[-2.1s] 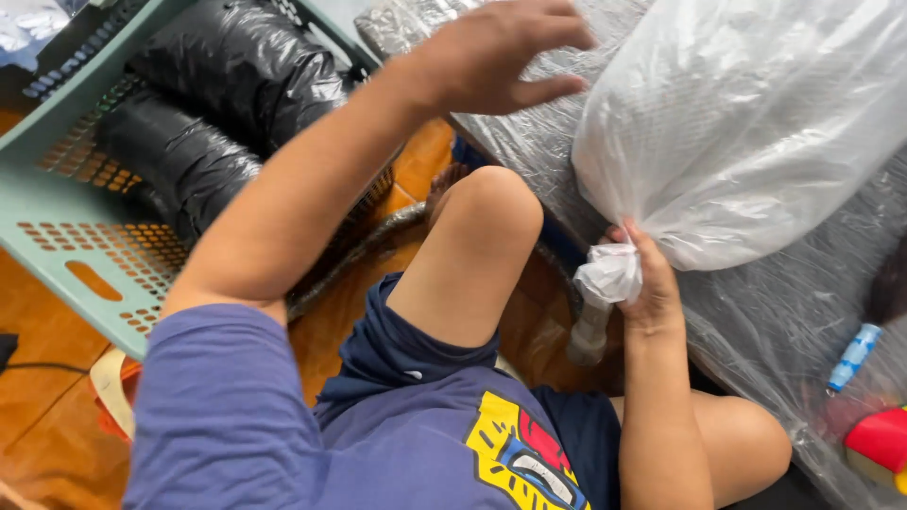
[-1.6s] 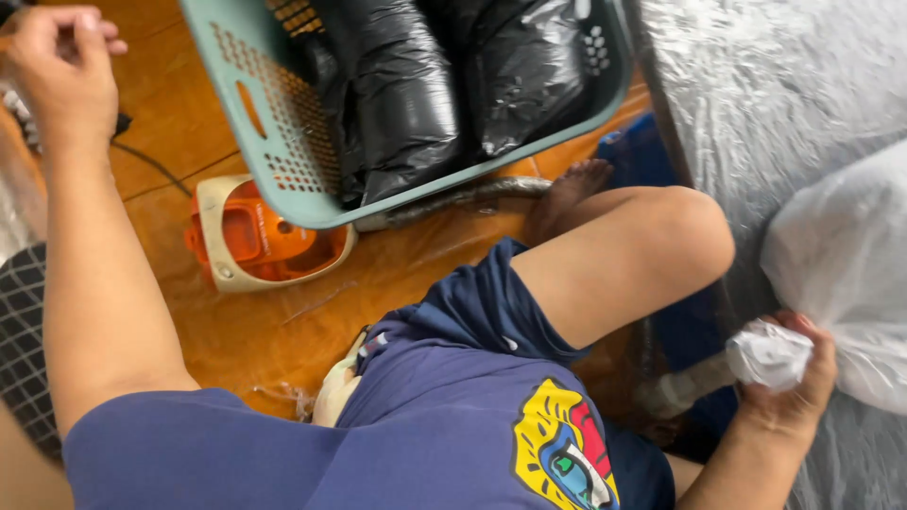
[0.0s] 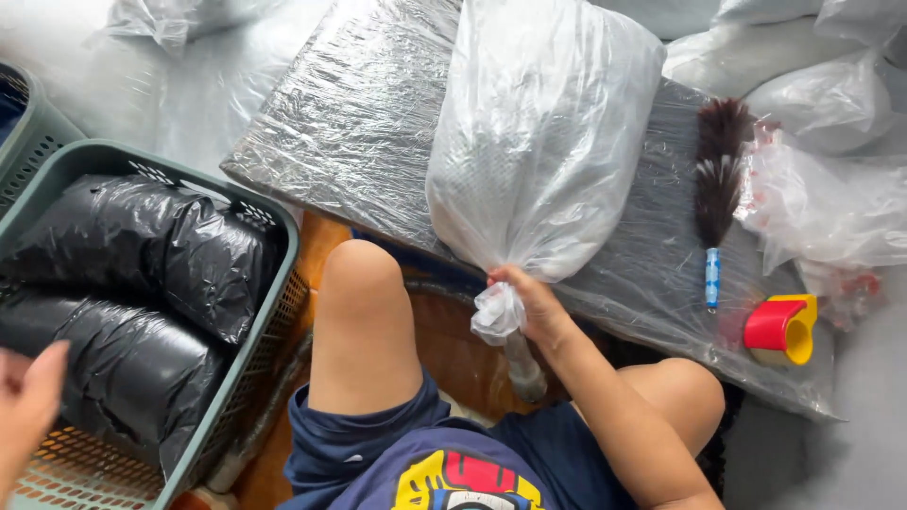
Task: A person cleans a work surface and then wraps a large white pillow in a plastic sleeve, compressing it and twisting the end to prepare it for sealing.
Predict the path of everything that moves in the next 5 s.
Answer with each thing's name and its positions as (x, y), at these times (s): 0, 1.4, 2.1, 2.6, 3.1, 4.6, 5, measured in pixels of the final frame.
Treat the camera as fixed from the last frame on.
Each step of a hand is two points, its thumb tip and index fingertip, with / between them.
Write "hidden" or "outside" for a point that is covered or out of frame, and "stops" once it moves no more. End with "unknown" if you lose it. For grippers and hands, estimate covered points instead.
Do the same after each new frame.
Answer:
white pillow in clear plastic bag: (541, 135) (529, 163) (540, 148) (546, 131) stops
vacuum hose with gray nozzle: (524, 371) (518, 341) (520, 343) (518, 354) stops
left hand: (59, 348)/(37, 398) (552, 154)/(507, 95) (548, 155)/(510, 90) (549, 157)/(512, 94) (547, 158)/(512, 98) unknown

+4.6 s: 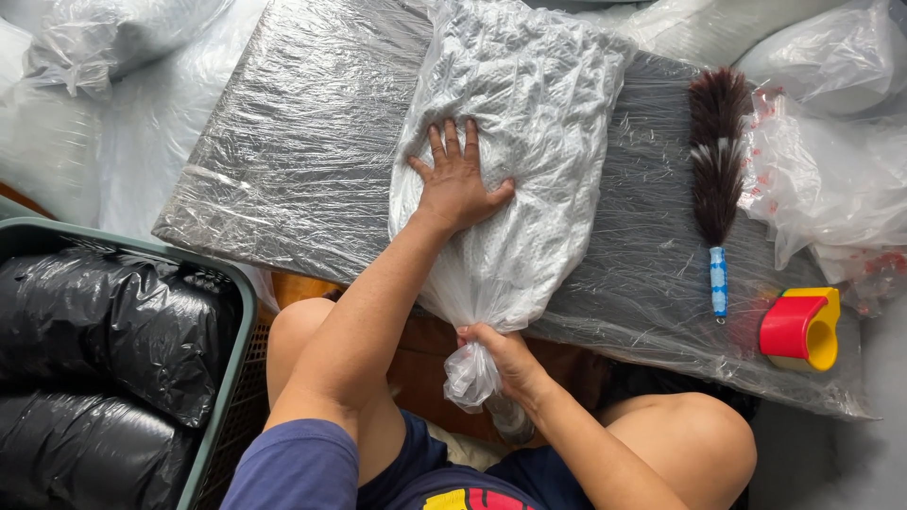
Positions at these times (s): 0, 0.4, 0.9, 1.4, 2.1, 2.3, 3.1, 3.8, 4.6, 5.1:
vacuum hose with gray nozzle: (509, 418) (511, 420) (512, 420) (514, 420) (518, 419) (520, 416) (524, 416) (527, 413) hidden hidden
right hand: (461, 337)/(461, 336) (463, 338)/(463, 335) (464, 338)/(464, 338) (464, 336)/(466, 337) (469, 341)/(469, 342) (469, 341)/(468, 339) (474, 334)/(479, 343) (476, 335)/(482, 347) (478, 340)/(483, 346) (476, 336)/(480, 340)

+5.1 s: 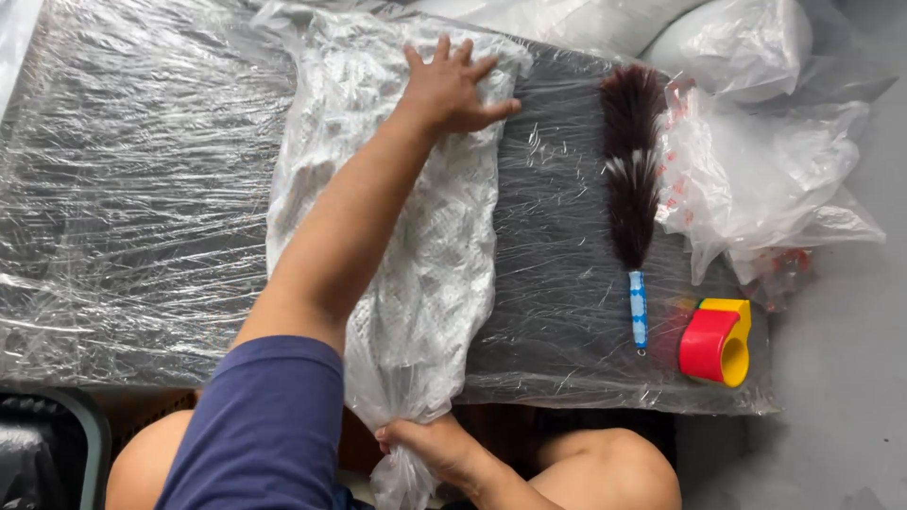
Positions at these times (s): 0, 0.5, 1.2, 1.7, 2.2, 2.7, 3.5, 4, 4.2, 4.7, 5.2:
white pillow in clear plastic bag: (394, 213) (394, 230) (392, 256) (392, 245) (402, 246) (429, 261) (431, 254) (416, 261) (423, 248) (416, 276) (417, 292)
left hand: (510, 101)/(491, 47) (544, 204)/(502, 127) (450, 295)/(376, 209) (418, 297)/(342, 211) (350, 225)/(274, 214) (391, 232)/(344, 220) (505, 386)/(479, 282) (543, 382)/(517, 273) (513, 369)/(489, 271) (498, 346)/(488, 267) (500, 348)/(488, 271)
right hand: (380, 430)/(385, 433) (378, 432)/(384, 433) (379, 427)/(385, 434) (369, 426)/(377, 430) (394, 439)/(404, 439) (408, 454)/(416, 462) (403, 441)/(410, 446) (400, 451)/(412, 470) (397, 450)/(406, 455) stops

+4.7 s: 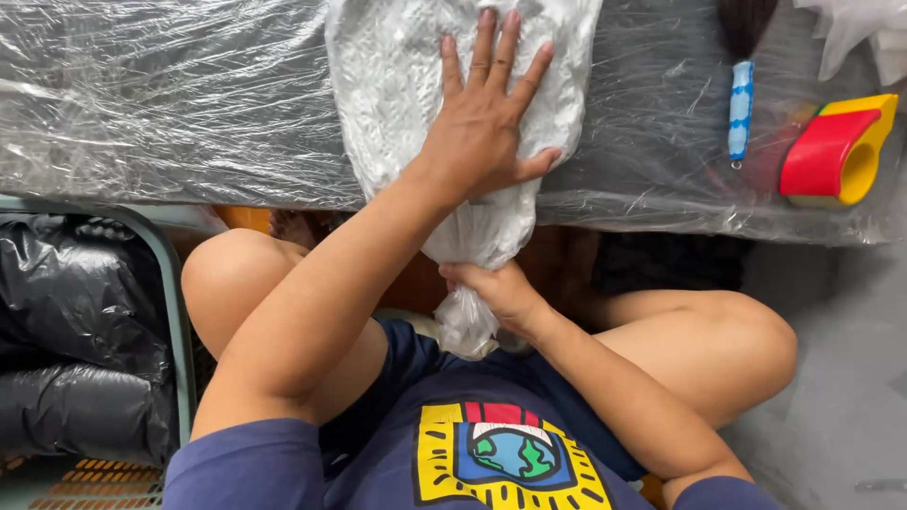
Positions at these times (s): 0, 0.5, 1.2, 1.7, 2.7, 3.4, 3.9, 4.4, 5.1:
white pillow in clear plastic bag: (461, 64) (462, 87) (465, 61) (466, 27) (462, 30) (477, 29) (479, 22) (484, 22) (476, 32)
left hand: (560, 153)/(552, 44) (563, 153)/(552, 48) (564, 155)/(553, 44) (562, 159)/(552, 47) (540, 60)/outside outside outside outside outside

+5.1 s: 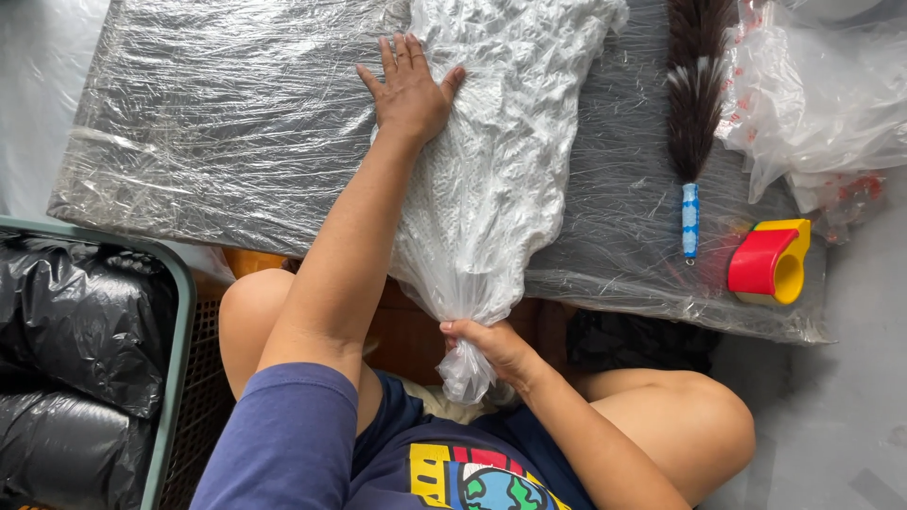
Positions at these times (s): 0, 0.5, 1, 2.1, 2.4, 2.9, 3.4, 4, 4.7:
vacuum hose with gray nozzle: (497, 394) (502, 390) (501, 397) (497, 397) (492, 402) (490, 410) (496, 414) (496, 407) (503, 391)
left hand: (463, 64)/(408, 34) (559, 117)/(533, 61) (594, 258)/(562, 237) (483, 185)/(413, 129) (467, 167)/(413, 131) (459, 163)/(413, 133) (433, 174)/(358, 139) (442, 214)/(380, 185) (433, 196)/(386, 190)

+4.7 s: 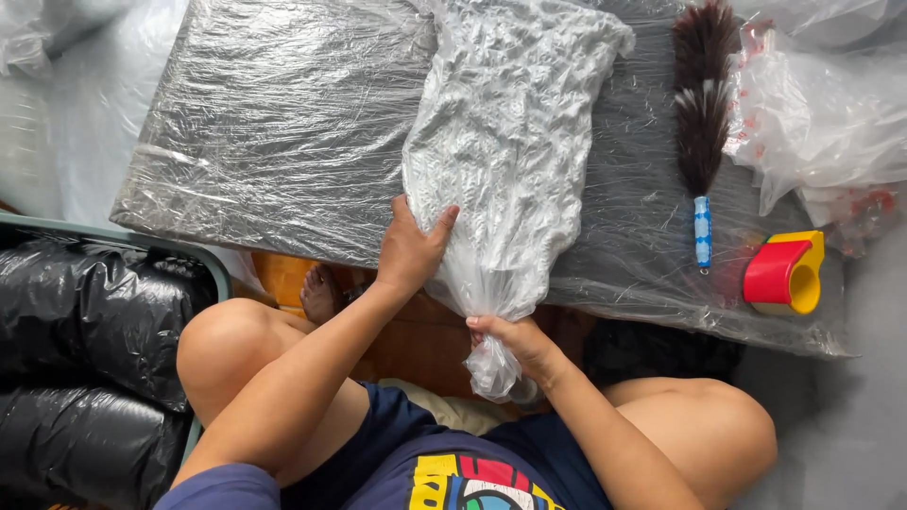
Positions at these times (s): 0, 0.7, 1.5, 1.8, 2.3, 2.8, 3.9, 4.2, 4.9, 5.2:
white pillow in clear plastic bag: (503, 153) (507, 146) (511, 138) (501, 138) (500, 133) (503, 146) (498, 161) (496, 155) (494, 150) (493, 161)
vacuum hose with gray nozzle: (523, 390) hidden hidden hidden hidden hidden (523, 408) (523, 419) (515, 409) (513, 400)
left hand: (458, 202)/(414, 198) (506, 26)/outside (618, 25)/outside (611, 51)/(577, 21) (609, 49)/(606, 38) (614, 206)/(608, 196) (513, 199)/(480, 146) (456, 212)/(398, 214) (455, 234)/(413, 213) (459, 232)/(414, 211)
right hand: (466, 319)/(480, 331) (468, 323)/(472, 324) (467, 326)/(474, 331) (478, 312)/(482, 291) (469, 331)/(475, 329) (469, 327)/(479, 333) (480, 327)/(487, 330) (479, 327)/(488, 333) (461, 330)/(472, 327) (460, 335)/(461, 333)

